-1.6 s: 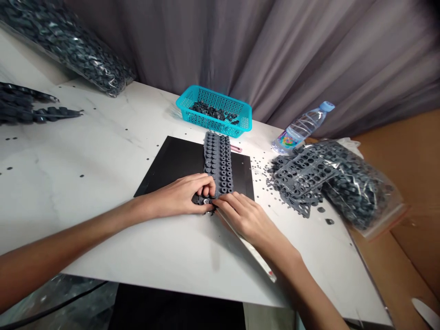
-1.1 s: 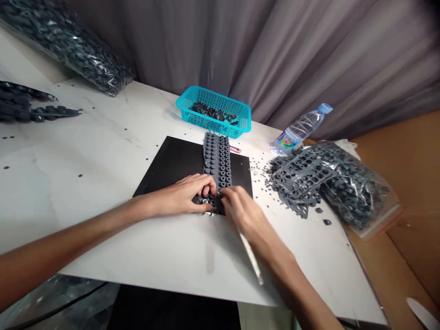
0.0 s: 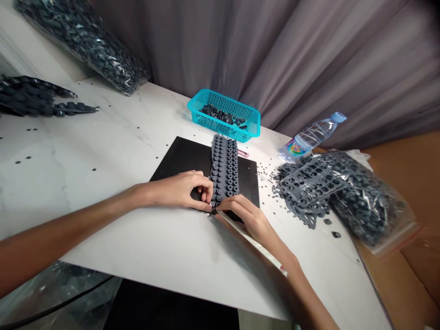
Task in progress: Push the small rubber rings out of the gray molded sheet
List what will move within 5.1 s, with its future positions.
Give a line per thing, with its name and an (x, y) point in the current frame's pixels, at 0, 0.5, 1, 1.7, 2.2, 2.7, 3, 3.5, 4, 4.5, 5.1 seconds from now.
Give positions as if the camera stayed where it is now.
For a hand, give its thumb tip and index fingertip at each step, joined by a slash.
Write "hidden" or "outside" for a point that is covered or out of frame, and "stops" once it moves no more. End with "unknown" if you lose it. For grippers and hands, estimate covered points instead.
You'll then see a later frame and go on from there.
long white stick: (252, 242) (248, 243) (241, 255) (274, 229) (250, 247) (245, 246) (241, 250) (238, 252) (297, 207) (257, 231) (254, 232)
left hand: (211, 210)/(206, 202) (210, 209)/(205, 204) (210, 209)/(206, 203) (211, 211)/(204, 205) (209, 210)/(205, 203) (209, 210)/(206, 203) (210, 209)/(206, 203) (215, 207)/(207, 202) (207, 214)/(204, 202) (217, 197)/(216, 193) (214, 198)/(218, 195)
right hand: (221, 216)/(218, 211) (222, 212)/(216, 212) (218, 214)/(212, 204) (247, 199)/(243, 189) (218, 217)/(215, 211) (216, 213)/(214, 208) (216, 212)/(212, 203) (217, 208)/(214, 201) (285, 192)/(286, 186) (230, 205)/(227, 202) (224, 206)/(225, 204)

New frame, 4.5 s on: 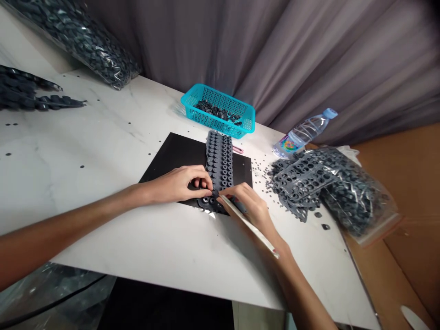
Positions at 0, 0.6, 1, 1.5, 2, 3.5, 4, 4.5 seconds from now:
long white stick: (250, 225) (248, 227) (244, 236) (257, 219) (247, 228) (249, 230) (245, 233) (241, 238)
left hand: (211, 194)/(210, 190) (208, 195)/(212, 192) (207, 195)/(213, 192) (203, 196)/(211, 192) stops
right hand: (224, 202)/(221, 198) (218, 203)/(219, 200) (218, 202)/(215, 194) (234, 192)/(232, 182) (219, 205)/(218, 201) (221, 205)/(220, 203) (218, 204)/(216, 196) (218, 203)/(215, 194)

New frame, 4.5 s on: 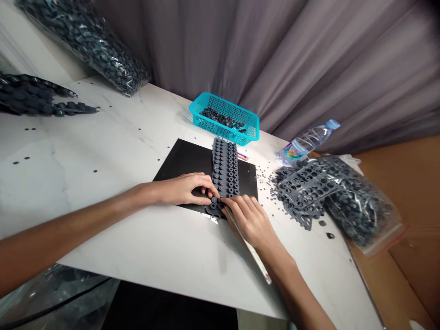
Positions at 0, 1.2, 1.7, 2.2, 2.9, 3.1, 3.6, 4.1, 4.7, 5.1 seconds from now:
long white stick: (248, 245) (250, 237) (249, 236) (244, 244) (253, 235) (252, 240) (247, 241) (237, 248) (252, 242) (247, 243)
left hand: (212, 203)/(220, 199) (210, 203)/(208, 198) (210, 204)/(209, 200) stops
right hand: (225, 209)/(222, 200) (225, 207)/(223, 204) (222, 210)/(220, 209) (220, 210)/(215, 200) (227, 203)/(223, 194) (224, 212)/(220, 206) (222, 207)/(220, 202) (222, 206)/(218, 199) (222, 212)/(222, 209) (221, 210)/(220, 207)

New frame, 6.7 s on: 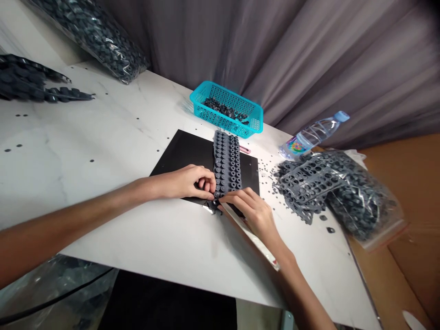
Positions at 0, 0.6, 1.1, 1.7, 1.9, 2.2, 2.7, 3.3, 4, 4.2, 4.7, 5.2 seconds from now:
long white stick: (251, 236) (246, 239) (257, 217) (265, 222) (261, 227) (257, 229) (252, 233) (242, 236) (258, 231) (257, 232) (251, 238) (286, 221)
left hand: (214, 198)/(212, 194) (214, 198)/(211, 194) (216, 198)/(212, 195) (208, 204)/(205, 203) (215, 196)/(212, 193) (217, 195)/(217, 191) (215, 195)/(217, 192) (216, 196)/(216, 193) (214, 195)/(215, 193) (213, 196)/(215, 193) (216, 198)/(216, 193) (216, 200)/(213, 196)
right hand: (224, 205)/(221, 202) (222, 202)/(219, 194) (251, 184)/(250, 175) (240, 196)/(239, 191) (230, 204)/(228, 201) (226, 207)/(225, 202) (224, 203)/(222, 196) (227, 197)/(226, 188) (226, 206)/(226, 201) (226, 205)/(226, 200) (225, 203)/(222, 194) (257, 191)/(254, 186)

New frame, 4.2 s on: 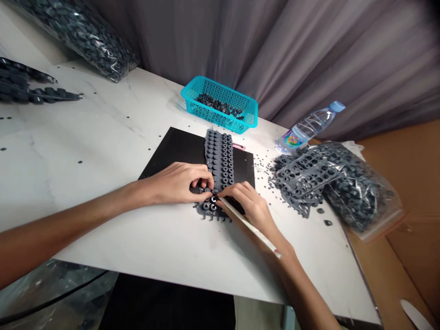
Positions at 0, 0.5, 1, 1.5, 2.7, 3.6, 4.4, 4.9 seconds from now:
long white stick: (251, 227) (245, 234) (280, 216) (252, 229) (246, 230) (249, 230) (249, 230) (244, 235)
right hand: (219, 202)/(220, 197) (219, 200)/(216, 191) (250, 187)/(248, 181) (220, 205)/(221, 200) (233, 190)/(233, 180) (216, 205)/(218, 201) (216, 203)/(219, 200) (217, 200)/(216, 192)

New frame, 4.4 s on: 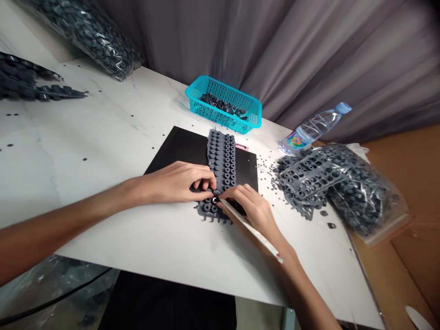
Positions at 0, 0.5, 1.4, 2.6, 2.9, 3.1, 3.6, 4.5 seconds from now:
long white stick: (252, 230) (247, 236) (256, 229) (240, 233) (281, 203) (283, 204) (250, 227) (241, 238)
right hand: (219, 203)/(222, 199) (220, 199)/(219, 191) (224, 206)/(221, 201) (229, 191)/(229, 182) (272, 183)/(271, 181) (269, 183)/(273, 173) (215, 205)/(215, 199) (215, 199)/(212, 193)

